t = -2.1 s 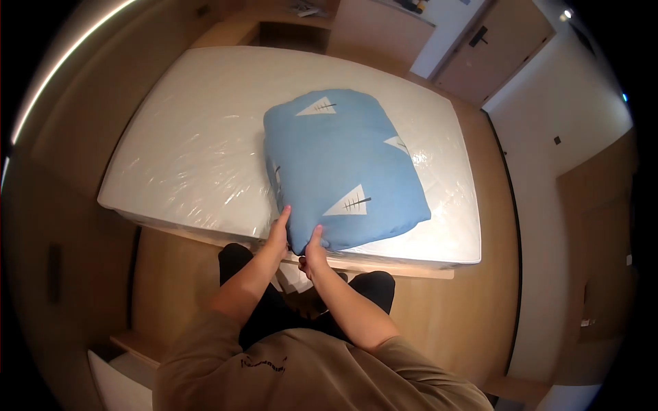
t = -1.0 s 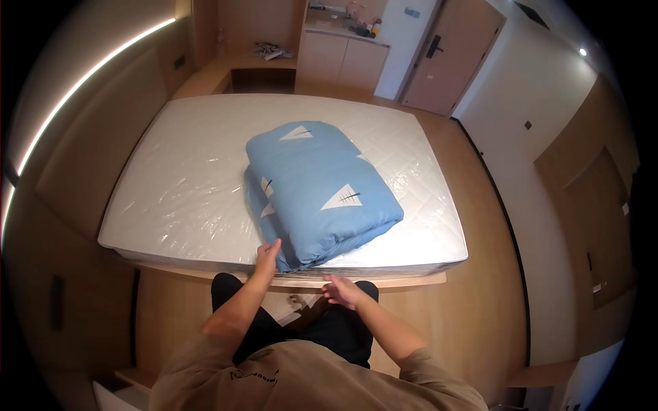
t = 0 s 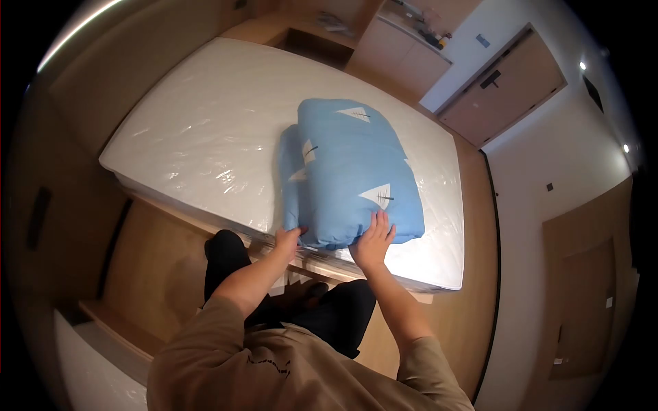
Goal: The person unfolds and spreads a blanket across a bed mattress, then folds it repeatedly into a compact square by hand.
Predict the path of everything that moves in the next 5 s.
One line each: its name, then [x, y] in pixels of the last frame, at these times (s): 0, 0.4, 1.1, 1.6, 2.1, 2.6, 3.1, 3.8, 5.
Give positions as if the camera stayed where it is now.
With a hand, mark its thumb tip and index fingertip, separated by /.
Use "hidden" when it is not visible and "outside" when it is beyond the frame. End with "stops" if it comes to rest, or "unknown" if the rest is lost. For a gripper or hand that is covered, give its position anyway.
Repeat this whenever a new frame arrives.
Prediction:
blue blanket with white tree pattern: [352, 173] [349, 190] [364, 203] [320, 180] [347, 189] [354, 201] [322, 196] [300, 223] [369, 50]
left hand: [302, 227]/[298, 222] [244, 199]/[246, 194] [270, 185]/[278, 169] [179, 186]/[173, 186] [235, 175]/[239, 168] [208, 247]/[211, 244] [218, 151]/[203, 152] [118, 250]/[115, 251] unknown
right hand: [354, 236]/[375, 214] [423, 242]/[436, 237] [409, 256]/[415, 252] [464, 232]/[483, 228] [478, 257]/[477, 250] [463, 303]/[445, 305] [452, 274]/[443, 271] [418, 383]/[408, 381] [544, 266]/[535, 261]

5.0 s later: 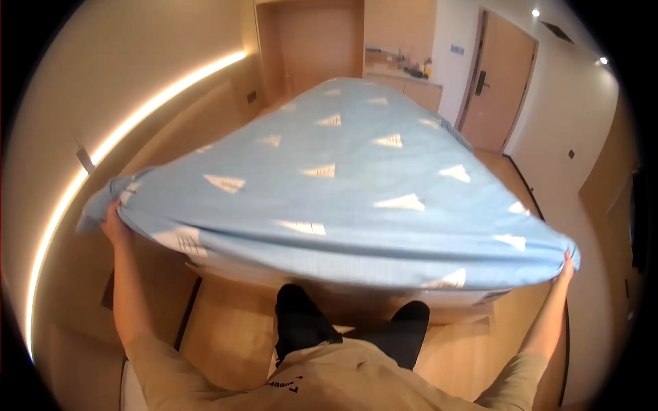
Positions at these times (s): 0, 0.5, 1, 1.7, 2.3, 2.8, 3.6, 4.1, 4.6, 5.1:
blue blanket with white tree pattern: [334, 190] [377, 172] [349, 66] [288, 62] [322, 158] outside outside [317, 62] [309, 41] [312, 52]
left hand: [117, 200]/[116, 198] [206, 248]/[208, 257] [168, 39]/[163, 43] [133, 107]/[134, 113] [179, 215]/[181, 225] outside [150, 8]/[146, 17] [159, 114]/[155, 124] [175, 62]/[175, 67] [243, 96]/[236, 95]
right hand: [565, 250]/[557, 248] [521, 279]/[514, 283] [519, 36]/[519, 39] [484, 83]/[485, 89] [432, 228]/[425, 229] outside [503, 1]/[506, 12] [496, 124]/[491, 130] [449, 43]/[458, 51] [403, 104]/[403, 109]

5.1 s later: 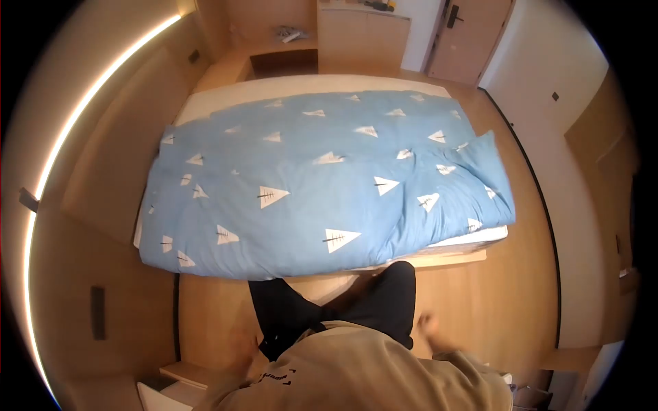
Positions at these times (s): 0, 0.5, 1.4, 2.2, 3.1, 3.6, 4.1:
blue blanket with white tree pattern: [324, 185] [324, 185] [209, 212] [210, 220] [329, 179] [351, 174] [355, 175]
left hand: [253, 320]/[240, 310] [255, 288]/[252, 287] [150, 260]/[141, 250] [162, 266]/[166, 265] [250, 242]/[236, 234] [275, 188]/[279, 179] [310, 186]/[305, 170]
right hand: [425, 311]/[422, 314] [423, 320]/[422, 322] [210, 186]/[210, 177] [164, 206]/[156, 200] [440, 278]/[437, 282] [445, 230]/[441, 236] [465, 220]/[458, 220]

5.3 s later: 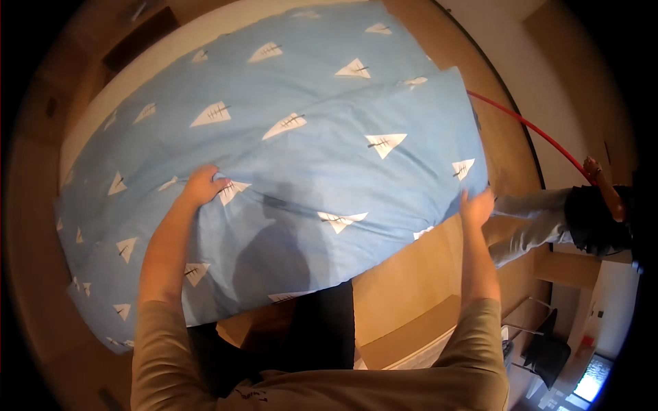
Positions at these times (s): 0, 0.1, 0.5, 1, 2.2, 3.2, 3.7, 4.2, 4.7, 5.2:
blue blanket with white tree pattern: [283, 154] [280, 160] [243, 172] [261, 168] [263, 140] [151, 258] [135, 269] [184, 221] [145, 211] [119, 213]
left hand: [229, 182]/[219, 176] [232, 181]/[222, 178] [230, 179]/[220, 174] [236, 164]/[227, 170] [235, 166]/[226, 166] [120, 315]/[117, 315] [113, 344]/[117, 341] [123, 305]/[105, 307] [155, 227]/[138, 230] [148, 224]/[130, 226]
right hand: [463, 189]/[481, 183] [441, 154]/[453, 140] [359, 106]/[368, 102] [361, 93]/[372, 99] [387, 88]/[401, 79] [321, 227]/[339, 203] [367, 235]/[366, 225] [356, 243]/[379, 242] [164, 69]/[167, 50] [117, 132]/[110, 111]

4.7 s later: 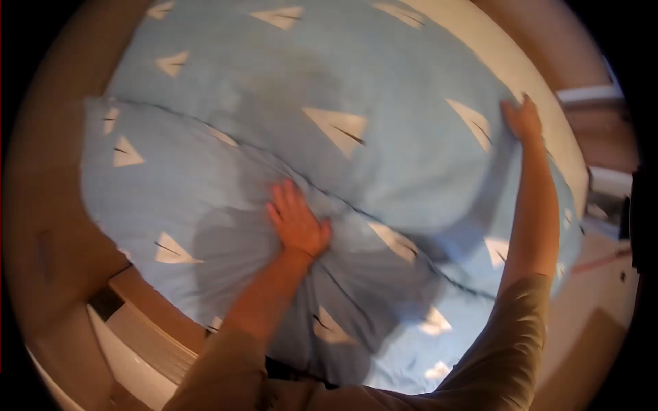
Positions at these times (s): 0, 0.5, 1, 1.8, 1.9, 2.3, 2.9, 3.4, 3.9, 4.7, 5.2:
blue blanket with white tree pattern: [329, 185] [353, 230] [354, 363] [408, 381] [411, 389] [441, 359] [472, 356] [486, 350] [475, 312] [354, 268] [290, 252]
left hand: [324, 220]/[295, 189] [325, 216]/[298, 185] [245, 370]/[241, 355] [232, 373]/[252, 336] [249, 362]/[258, 326] [275, 343]/[279, 318] [272, 295]/[276, 275] [284, 345]/[287, 310] [192, 273]/[213, 237] [115, 213]/[135, 195] [67, 136]/[81, 129]
right hand: [506, 103]/[525, 96] [531, 292]/[562, 288] [362, 406]/[376, 400] [426, 391]/[442, 392] [437, 401]/[461, 406] [523, 328]/[536, 329] [506, 387]/[508, 384] [517, 382]/[512, 376] [509, 357]/[502, 346] [493, 374]/[488, 364] [477, 385]/[471, 393]

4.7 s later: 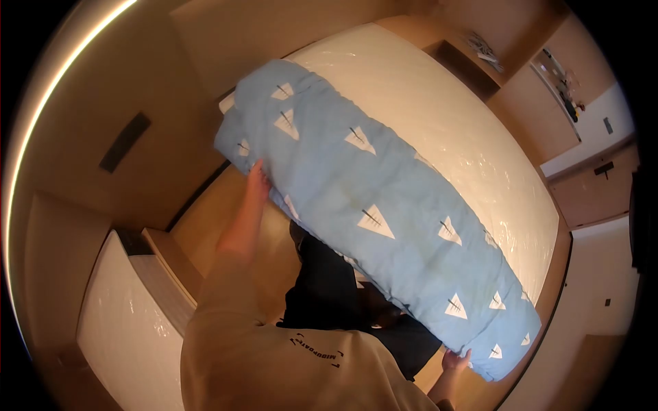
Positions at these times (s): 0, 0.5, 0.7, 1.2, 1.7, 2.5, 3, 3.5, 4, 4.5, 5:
blue blanket with white tree pattern: [375, 211] [357, 188] [347, 188] [375, 202] [416, 222] [356, 189] [350, 191] [360, 184] [375, 209] [439, 250] [476, 300]
left hand: [260, 160]/[265, 161] [257, 108]/[253, 110] [231, 121]/[221, 122] [263, 167]/[273, 166] [308, 100]/[299, 87] [235, 125]/[235, 132] [235, 152]/[238, 158] [239, 91]/[247, 91] [254, 153]/[245, 156] [408, 244]/[411, 220] [406, 246]/[407, 225]
right hand: [469, 349]/[462, 341] [455, 351]/[451, 355] [458, 344]/[452, 348] [467, 338]/[456, 338] [460, 337]/[454, 335] [465, 340]/[460, 339] [463, 341]/[459, 342] [462, 333]/[455, 334] [464, 333]/[458, 332] [480, 354]/[467, 345] [502, 372]/[494, 370]

